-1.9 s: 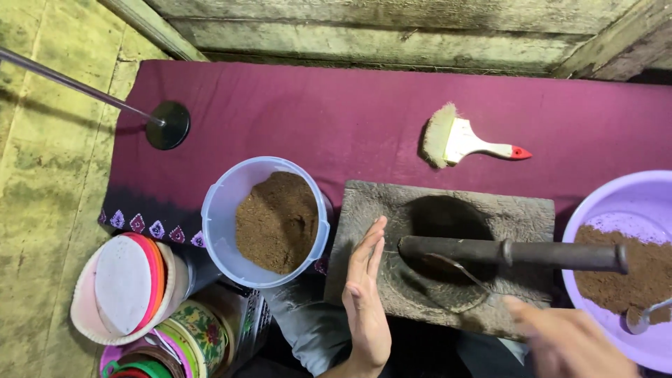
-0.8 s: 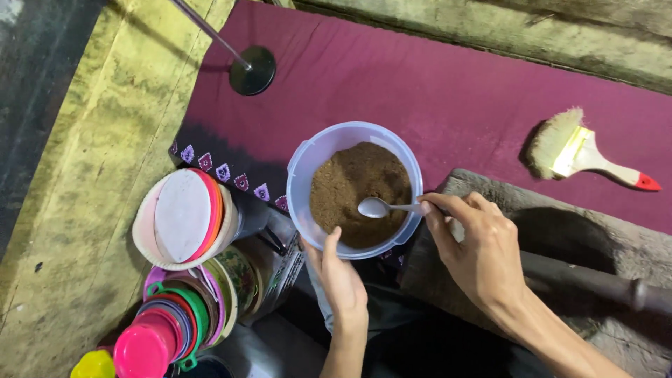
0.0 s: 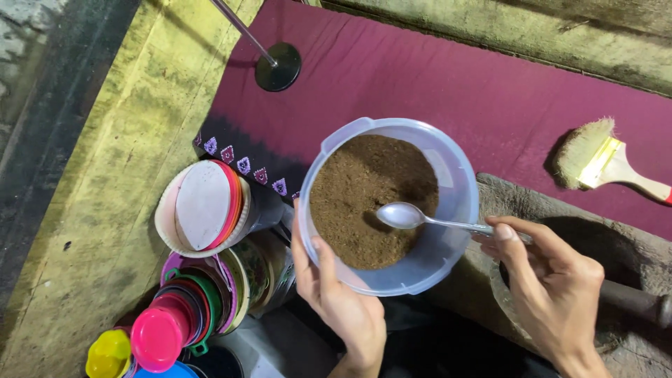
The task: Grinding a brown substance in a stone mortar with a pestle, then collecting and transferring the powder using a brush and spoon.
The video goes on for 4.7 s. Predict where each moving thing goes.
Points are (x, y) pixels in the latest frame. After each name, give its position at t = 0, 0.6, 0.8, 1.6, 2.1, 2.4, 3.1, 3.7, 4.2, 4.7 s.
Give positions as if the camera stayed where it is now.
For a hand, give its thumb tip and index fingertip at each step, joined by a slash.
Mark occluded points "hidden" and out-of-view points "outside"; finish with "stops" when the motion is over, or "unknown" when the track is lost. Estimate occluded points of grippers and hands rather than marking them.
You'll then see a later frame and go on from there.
translucent blue plastic tub of brown powder: (386, 207) (421, 202) (417, 199) (433, 196) (425, 188) (429, 194) (452, 208) stops
metal spoon: (441, 223) (461, 245) (455, 242) (505, 244) (534, 253) (613, 306) (580, 276) (489, 239) (523, 239) (553, 256)
left hand: (317, 237)/(296, 206) (357, 241)/(331, 208) (356, 239)/(329, 207) (355, 235)/(329, 201) (361, 231)/(329, 204) (364, 236)/(333, 207) (381, 251)/(345, 219) (391, 258)/(354, 224) (386, 256)/(349, 224) (381, 254)/(345, 221)
right hand: (500, 232)/(491, 222) (505, 247)/(497, 239) (495, 242)/(483, 236) (570, 249)/(554, 244) (614, 264)/(594, 255) outside (661, 311)/(652, 300) (519, 248)/(505, 237) (577, 250)/(559, 238) (617, 269)/(596, 255)

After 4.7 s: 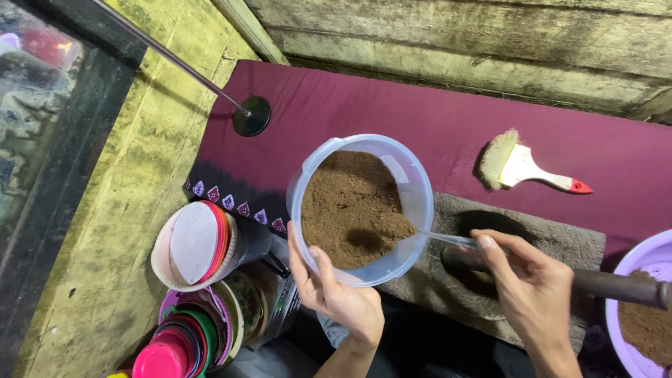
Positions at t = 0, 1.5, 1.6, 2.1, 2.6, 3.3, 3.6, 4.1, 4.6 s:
translucent blue plastic tub of brown powder: (361, 210) (354, 211) (355, 214) (352, 213) stops
metal spoon: (446, 238) (405, 242) (403, 244) (406, 242) (407, 241) (411, 239) (454, 247) (517, 258) (429, 239)
left hand: (312, 250)/(288, 230) (308, 249)/(280, 232) (308, 251)/(281, 234) (303, 246)/(279, 229) stops
right hand: (484, 241)/(475, 233) (418, 251)/(417, 244) (416, 249)/(413, 243) (433, 244)/(425, 239) (440, 243)/(432, 236) (447, 242)/(439, 233) (502, 256)/(494, 244) (550, 298)/(544, 279) (467, 259)/(462, 248)

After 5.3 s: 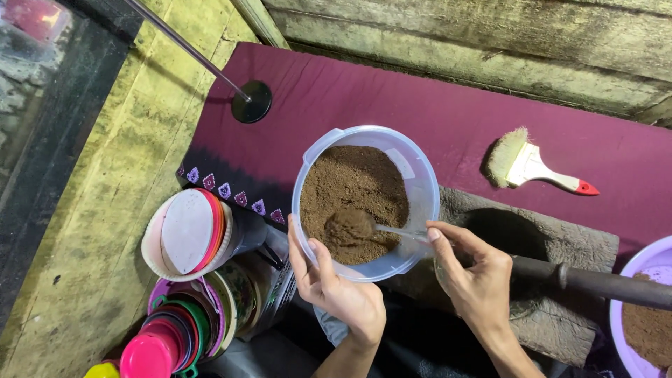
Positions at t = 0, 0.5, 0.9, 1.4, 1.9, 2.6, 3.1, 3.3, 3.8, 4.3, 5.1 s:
translucent blue plastic tub of brown powder: (365, 204) (364, 203) (362, 203) (365, 199) (365, 202) (369, 201) (370, 192) stops
metal spoon: (393, 230) (410, 232) (478, 249) (541, 257) (473, 243) (408, 240) (416, 233) (416, 232) (415, 229) (451, 238) (513, 250)
left hand: (314, 240)/(289, 221) (311, 240)/(287, 221) (313, 240)/(284, 221) (319, 235)/(288, 214) (318, 238)/(287, 220) (323, 237)/(302, 218) (316, 219)/(294, 198) (310, 212)/(293, 189) (312, 204)/(296, 180) (311, 203)/(295, 181) (312, 208)/(295, 185)
right hand: (430, 237)/(425, 226) (451, 237)/(448, 224) (538, 259)/(536, 246) (575, 290)/(573, 278) (527, 266)/(528, 257) (435, 243)/(431, 234) (454, 235)/(451, 226) (454, 234)/(451, 224) (453, 233)/(450, 221) (500, 245)/(501, 231) (553, 274)/(546, 273)

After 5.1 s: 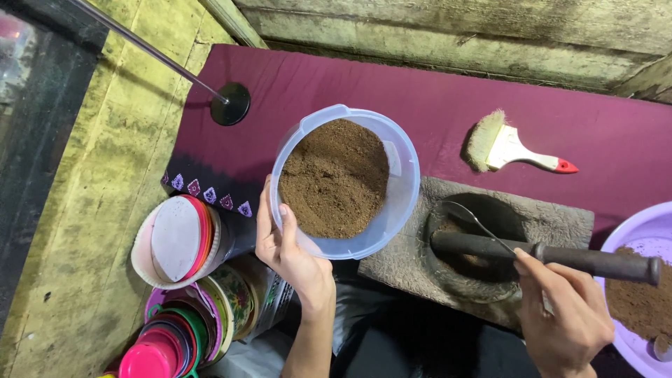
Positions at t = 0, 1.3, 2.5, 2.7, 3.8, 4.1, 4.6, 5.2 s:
translucent blue plastic tub of brown powder: (344, 183) (342, 189) (334, 186) (333, 185) (332, 183) (326, 185) (320, 184) (315, 181)
metal spoon: (490, 234) (392, 217) (505, 234) (507, 230) (366, 202) (368, 200) (368, 204) (367, 195)
left hand: (284, 206)/(267, 184) (289, 221)/(268, 200) (283, 212)/(260, 195) (279, 210)/(257, 194) (288, 211)/(278, 201) (284, 216)/(271, 209) (331, 215)/(316, 193) (353, 222)/(344, 223)
right hand: (530, 255)/(522, 254) (427, 215)/(428, 203) (533, 256)/(532, 253) (552, 247)/(557, 250) (381, 210)/(384, 198) (390, 204)/(396, 194) (389, 206)/(392, 199) (397, 201)/(401, 191)

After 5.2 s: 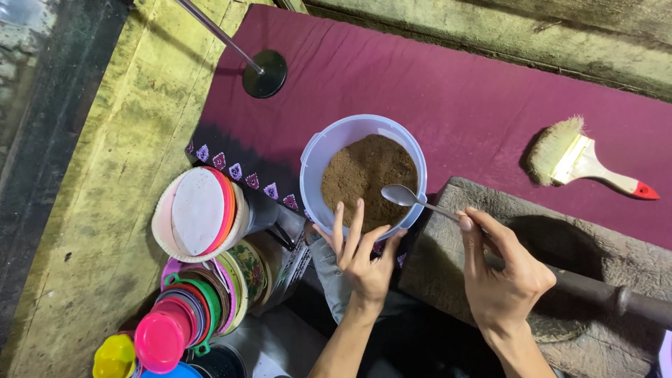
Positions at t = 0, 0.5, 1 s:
left hand: (403, 230)/(391, 229) (395, 225)/(382, 223) (396, 241)/(357, 209)

